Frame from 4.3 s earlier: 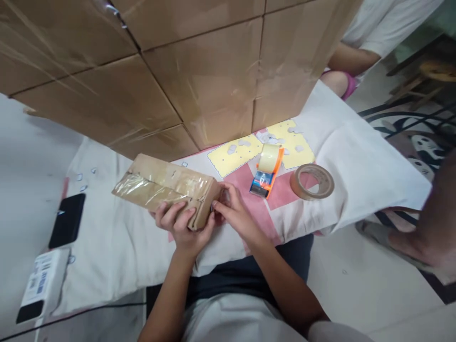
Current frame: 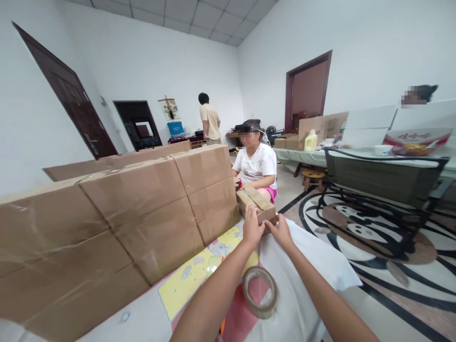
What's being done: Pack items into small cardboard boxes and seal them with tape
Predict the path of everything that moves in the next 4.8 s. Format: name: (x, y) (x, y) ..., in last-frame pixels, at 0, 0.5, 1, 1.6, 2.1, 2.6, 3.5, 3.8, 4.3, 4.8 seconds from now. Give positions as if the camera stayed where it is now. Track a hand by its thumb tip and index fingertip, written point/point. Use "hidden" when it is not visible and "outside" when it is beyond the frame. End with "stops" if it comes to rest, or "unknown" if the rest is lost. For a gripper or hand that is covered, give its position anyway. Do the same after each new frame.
left hand: (262, 222)/(262, 213) (262, 217)/(259, 207) (73, 315)/(76, 318) outside outside outside/(2, 314) outside unknown
right hand: (266, 219)/(273, 219) (274, 216)/(276, 216) (249, 232)/(260, 245) outside (20, 298)/(46, 270) outside outside outside unknown

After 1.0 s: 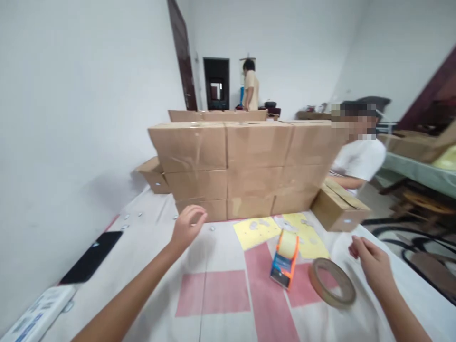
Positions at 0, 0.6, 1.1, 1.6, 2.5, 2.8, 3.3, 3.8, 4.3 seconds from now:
small white label sticker: hidden hidden hidden (143, 170) (139, 179) (71, 224) (52, 225) (78, 219) (120, 231)
left hand: (206, 214)/(206, 216) (150, 180)/(146, 179) (150, 183)/(146, 181) (149, 195)/(167, 193) (168, 234)/(168, 232) (87, 220)/(81, 224) (60, 222)/(54, 228) (77, 215)/(77, 220) (130, 226)/(128, 227)
right hand: (345, 229)/(350, 247) (149, 191)/(157, 182) (163, 188)/(172, 178) (141, 171)/(149, 166) (146, 180)/(149, 179) (137, 216)/(132, 219) (98, 251)/(107, 256) (134, 224)/(136, 235) (172, 220)/(172, 228)

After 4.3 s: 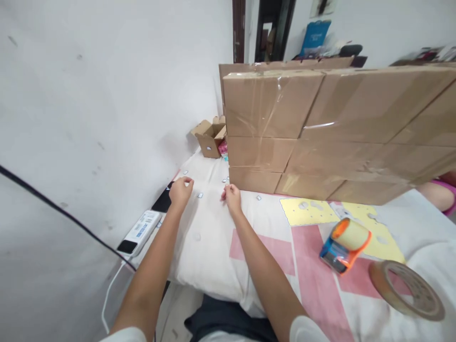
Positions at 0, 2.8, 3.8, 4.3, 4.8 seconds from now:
small cardboard box with torn flaps: (209, 138) (250, 229) (289, 208) (282, 206) (286, 218)
pink and white soft packet: (223, 148) hidden (297, 271) (278, 262) (275, 264)
left hand: (193, 181)/(192, 181) (233, 263)/(226, 244) (259, 218)/(260, 214) (244, 194)/(242, 192) (249, 197)/(252, 200)

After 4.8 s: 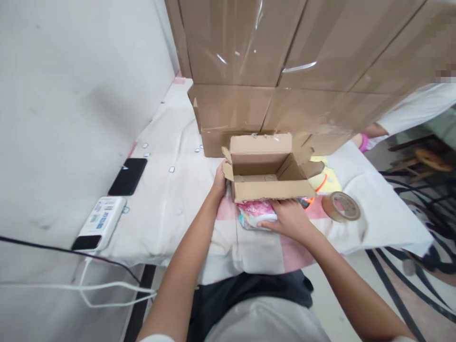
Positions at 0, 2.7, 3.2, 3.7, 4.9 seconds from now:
small cardboard box with torn flaps: (265, 174) (253, 166) (256, 168) (259, 169) hidden
pink and white soft packet: (258, 214) (264, 218) (328, 162) (251, 170) (253, 176)
right hand: (258, 218)/(265, 198) (270, 234)/(269, 206) (382, 185)/(331, 121) (266, 177)/(259, 164) (259, 180)/(259, 177)

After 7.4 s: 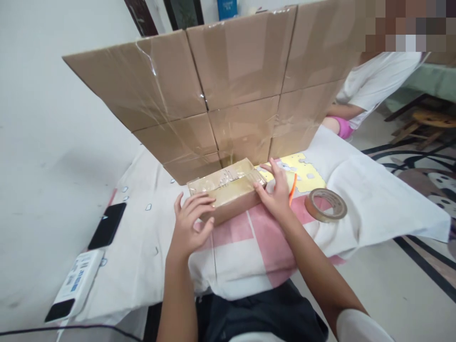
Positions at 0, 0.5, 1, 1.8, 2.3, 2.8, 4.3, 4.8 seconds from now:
small cardboard box with torn flaps: (227, 192) (227, 194) (227, 206) stops
orange and blue tape dispenser: (289, 188) (277, 196) (290, 263) (277, 265) (289, 259) (297, 261) (295, 268) (300, 260)
left hand: (211, 216)/(216, 210) (211, 214)/(219, 208) (286, 254)/(284, 223) (269, 262)/(261, 231) (280, 277)/(279, 273) (295, 294)/(282, 283) (287, 309)/(263, 273) unknown
right hand: (259, 182)/(270, 158) (274, 186)/(273, 186) (295, 244)/(281, 251) (289, 248)/(273, 239) (313, 250)/(290, 243) (323, 250)/(297, 246) (322, 241)/(306, 236) (323, 237)/(311, 233)

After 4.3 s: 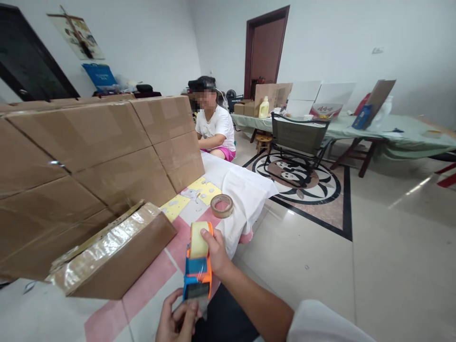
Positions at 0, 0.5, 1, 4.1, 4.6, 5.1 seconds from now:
orange and blue tape dispenser: (199, 261) (204, 253) (200, 262) (199, 268) (201, 278) (198, 257)
right hand: (202, 228)/(202, 232) (209, 225)/(208, 229) (206, 229)/(205, 231) (210, 236)/(206, 243) (208, 238)/(206, 245) (199, 239)/(201, 248)

